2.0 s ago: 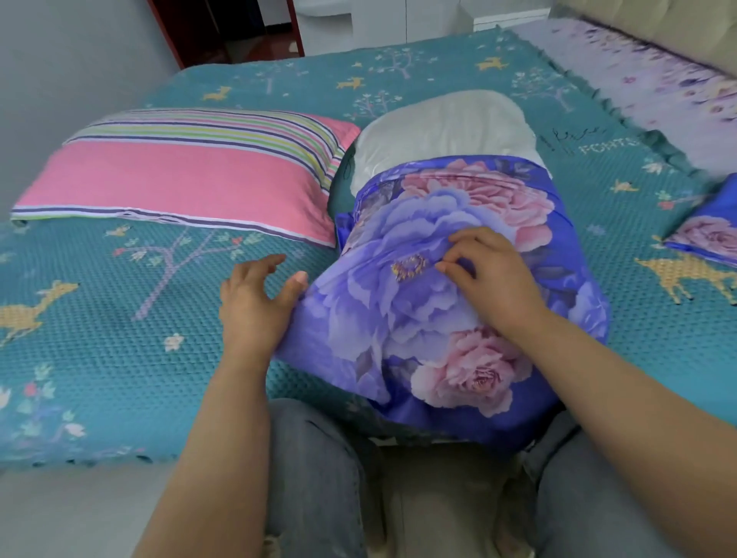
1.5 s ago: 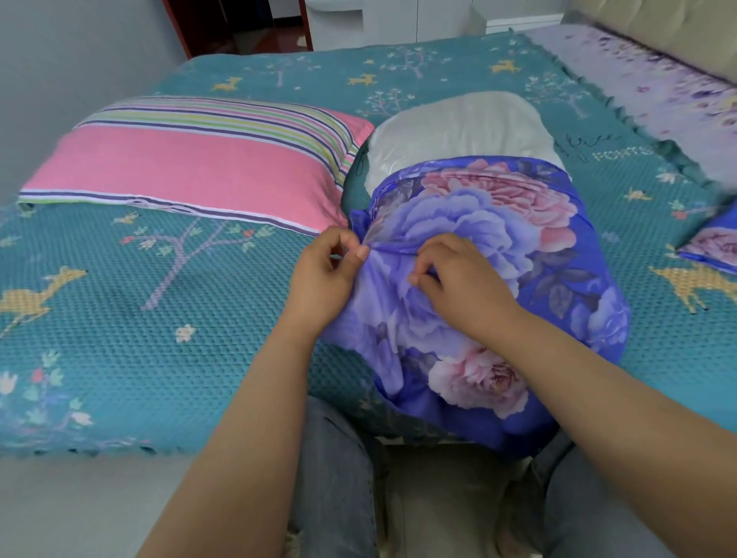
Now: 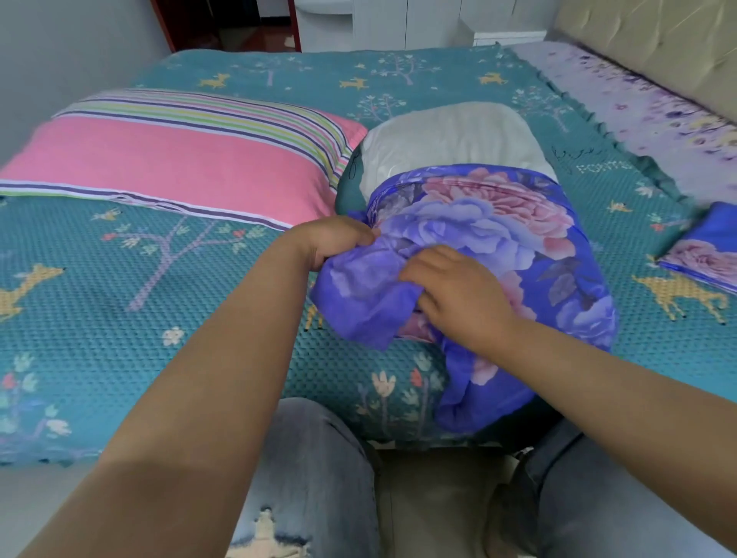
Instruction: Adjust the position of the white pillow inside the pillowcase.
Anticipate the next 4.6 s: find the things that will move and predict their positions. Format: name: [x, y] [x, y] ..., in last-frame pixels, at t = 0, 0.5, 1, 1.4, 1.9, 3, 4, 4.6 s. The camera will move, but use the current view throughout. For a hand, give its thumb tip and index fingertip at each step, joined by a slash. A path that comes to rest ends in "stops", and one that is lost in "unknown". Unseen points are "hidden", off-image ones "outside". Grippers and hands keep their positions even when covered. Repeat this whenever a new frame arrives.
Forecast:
purple floral pillowcase: [489, 259] [497, 253] [480, 289] [481, 288] [471, 295] [472, 264] [470, 304] [476, 309]
left hand: [378, 242]/[380, 250] [373, 214]/[380, 221] [367, 311]/[371, 311] [352, 329]/[361, 335] [354, 333]/[368, 324] [341, 289]/[350, 281] [396, 360]/[391, 362] [406, 367]/[394, 371]
right hand: [417, 289]/[402, 278] [402, 244]/[416, 249] [404, 228]/[419, 234] [407, 199]/[409, 212] [381, 242]/[404, 250] [343, 232]/[367, 235] [400, 250]/[401, 255] [392, 288]/[431, 292]

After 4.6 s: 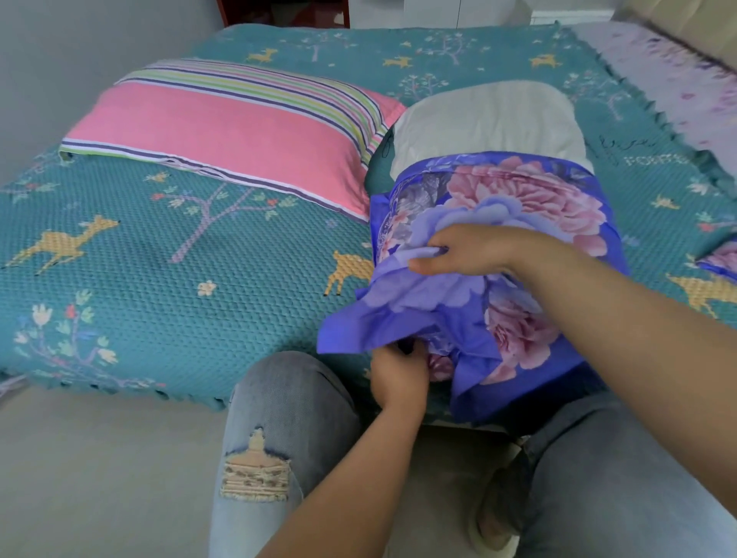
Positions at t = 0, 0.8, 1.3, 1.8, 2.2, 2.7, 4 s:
purple floral pillowcase: [489, 288] [491, 293] [482, 265] [499, 238] [524, 234] [520, 275] [528, 255]
white pillow: [493, 124] [505, 119] [525, 113] [558, 121] [589, 122] [600, 124] [579, 116]
left hand: [415, 338]/[404, 341] [422, 253]/[428, 267] [378, 235]/[377, 242] [537, 317]/[540, 290] [548, 303]/[549, 279] [613, 255]/[599, 247] [607, 220]/[563, 217]
right hand: [408, 259]/[445, 266] [428, 239]/[441, 228] [497, 282]/[522, 256] [537, 339]/[573, 312] [577, 322]/[603, 298] [577, 290]/[573, 308] [578, 274]/[578, 280]

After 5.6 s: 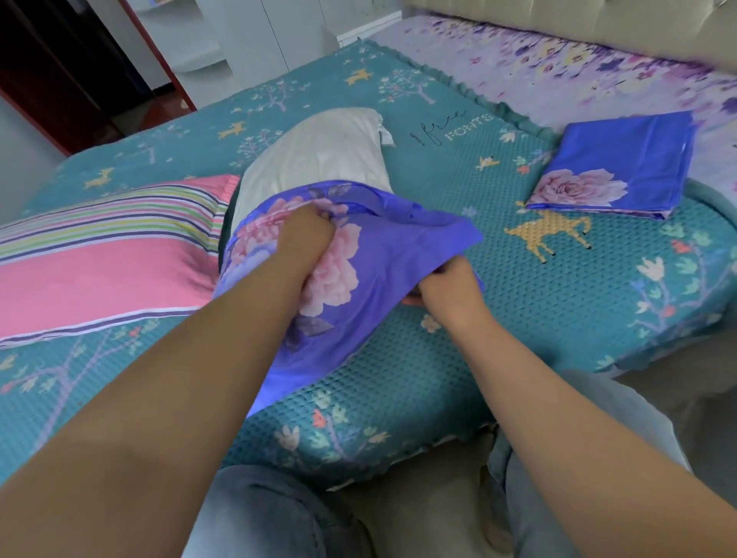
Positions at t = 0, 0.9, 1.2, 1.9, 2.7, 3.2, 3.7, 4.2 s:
purple floral pillowcase: [340, 276] [325, 288] [297, 300] [300, 295] [290, 310] [122, 286] [56, 322] [41, 311]
white pillow: [317, 155] [305, 159] [274, 169] [237, 185] [255, 185] [226, 143] [302, 162] [282, 155]
left hand: [326, 216]/[331, 215] [294, 248]/[281, 259] [207, 370]/[200, 366] [139, 359]/[170, 419] [211, 365]/[209, 358] outside outside outside
right hand: [413, 268]/[402, 269] [329, 347]/[341, 304] [298, 367]/[311, 310] [271, 376]/[257, 353] [213, 301]/[237, 258] [142, 186]/[199, 159] [107, 178]/[180, 147] [117, 161]/[100, 155]

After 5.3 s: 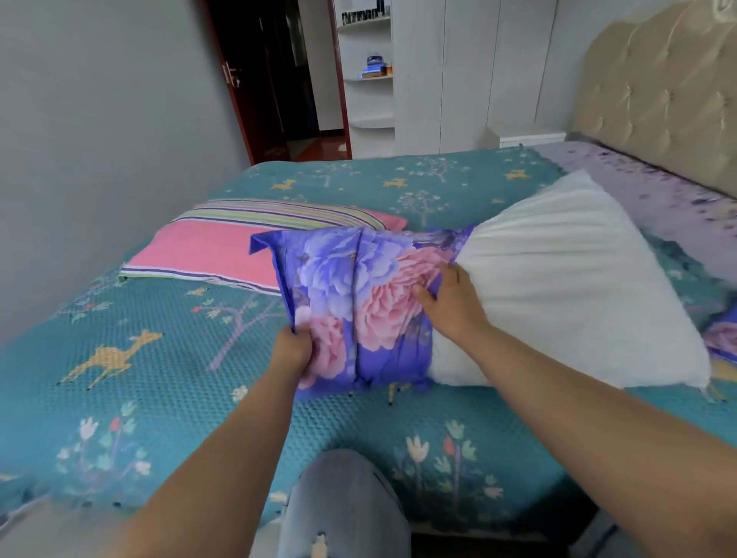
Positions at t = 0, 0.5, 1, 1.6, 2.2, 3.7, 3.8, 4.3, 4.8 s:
purple floral pillowcase: [363, 305] [357, 309] [359, 306] [377, 289] [402, 310] [395, 352] [393, 356] [402, 357] [420, 310]
white pillow: [570, 293] [547, 299] [544, 301] [566, 301] [624, 305] [572, 319] [569, 319] [588, 327] [616, 324]
left hand: [304, 323]/[304, 338] [304, 352]/[303, 377] [315, 355]/[314, 378] [300, 264]/[312, 277] [250, 271]/[257, 299] [320, 349]/[288, 347] [312, 369]/[279, 384] [309, 388]/[291, 399] [308, 262]/[302, 276]
right hand: [416, 293]/[442, 271] [414, 329]/[428, 334] [408, 360]/[411, 366] [447, 302]/[450, 324] [564, 301]/[559, 313] [437, 324]/[432, 337] [427, 327]/[425, 342] [472, 362]/[471, 349] [521, 343]/[523, 375]

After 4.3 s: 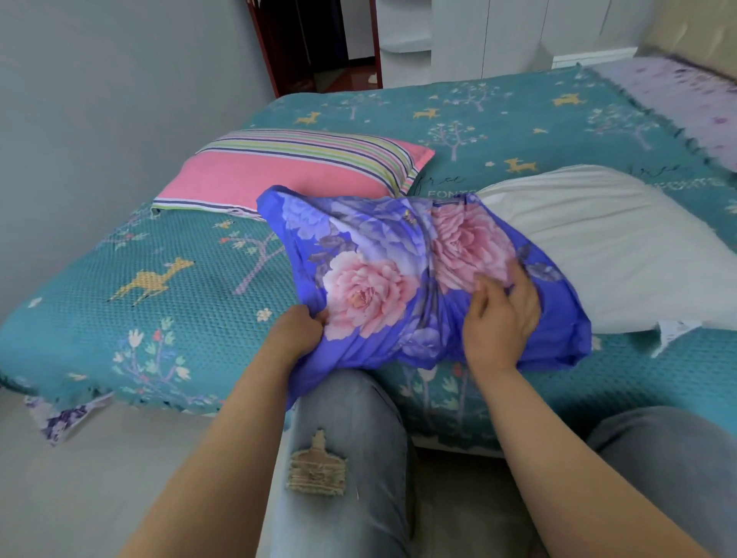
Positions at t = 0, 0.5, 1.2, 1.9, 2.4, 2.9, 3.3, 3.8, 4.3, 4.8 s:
purple floral pillowcase: [415, 282] [435, 233] [408, 244] [394, 245] [404, 269] [412, 268] [434, 274] [433, 278] [426, 275] [428, 271]
white pillow: [616, 251] [648, 247] [635, 226] [633, 260] [642, 260] [639, 236] [655, 247] [641, 249] [727, 247] outside
left hand: [324, 307]/[308, 318] [321, 182]/[317, 199] [272, 215]/[266, 228] [267, 201]/[280, 209] [283, 263]/[265, 258] [375, 219]/[359, 199] [383, 225]/[366, 205] [381, 232]/[358, 207] [426, 161]/[407, 177] [459, 149]/[461, 164]
right hand: [485, 287]/[487, 276] [539, 269]/[538, 302] [547, 277]/[560, 283] [478, 242]/[473, 270] [522, 259]/[533, 253] [505, 196]/[506, 200] [534, 220]/[538, 195] [482, 207]/[498, 223] [524, 185]/[522, 187] [527, 180]/[538, 193]

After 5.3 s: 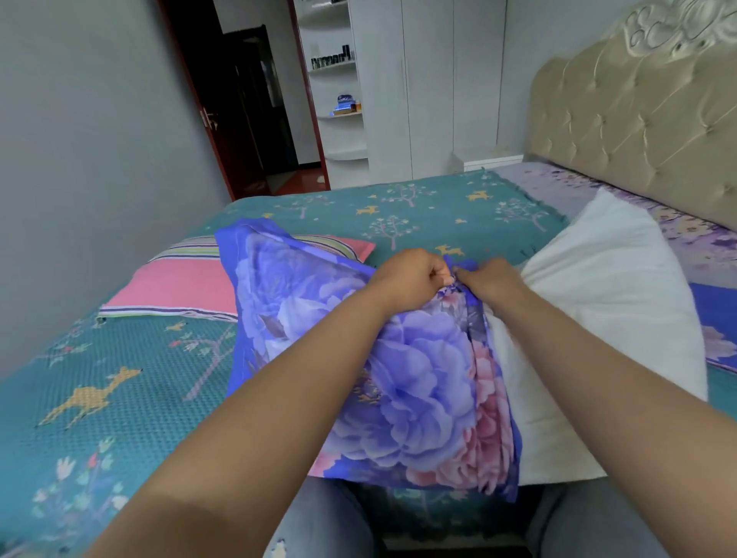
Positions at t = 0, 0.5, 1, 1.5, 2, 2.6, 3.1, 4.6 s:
purple floral pillowcase: [374, 362] [365, 371] [366, 370] [358, 289] [354, 317] [353, 304] [345, 375] [347, 372]
white pillow: [605, 322] [605, 325] [622, 317] [622, 272] [574, 302] [538, 319] [529, 360] [529, 361]
left hand: [442, 280]/[440, 288] [221, 243]/[207, 247] [252, 251]/[255, 259] [200, 206]/[211, 204] [220, 216]/[257, 242] [247, 375]/[235, 349] [362, 336]/[336, 338] [441, 355]/[437, 361]
right hand: [452, 266]/[468, 284] [457, 281]/[458, 288] [463, 248]/[450, 244] [550, 155]/[545, 156] [465, 311]/[462, 253] [426, 351]/[438, 331] [416, 326]/[444, 311] [428, 333]/[428, 342]

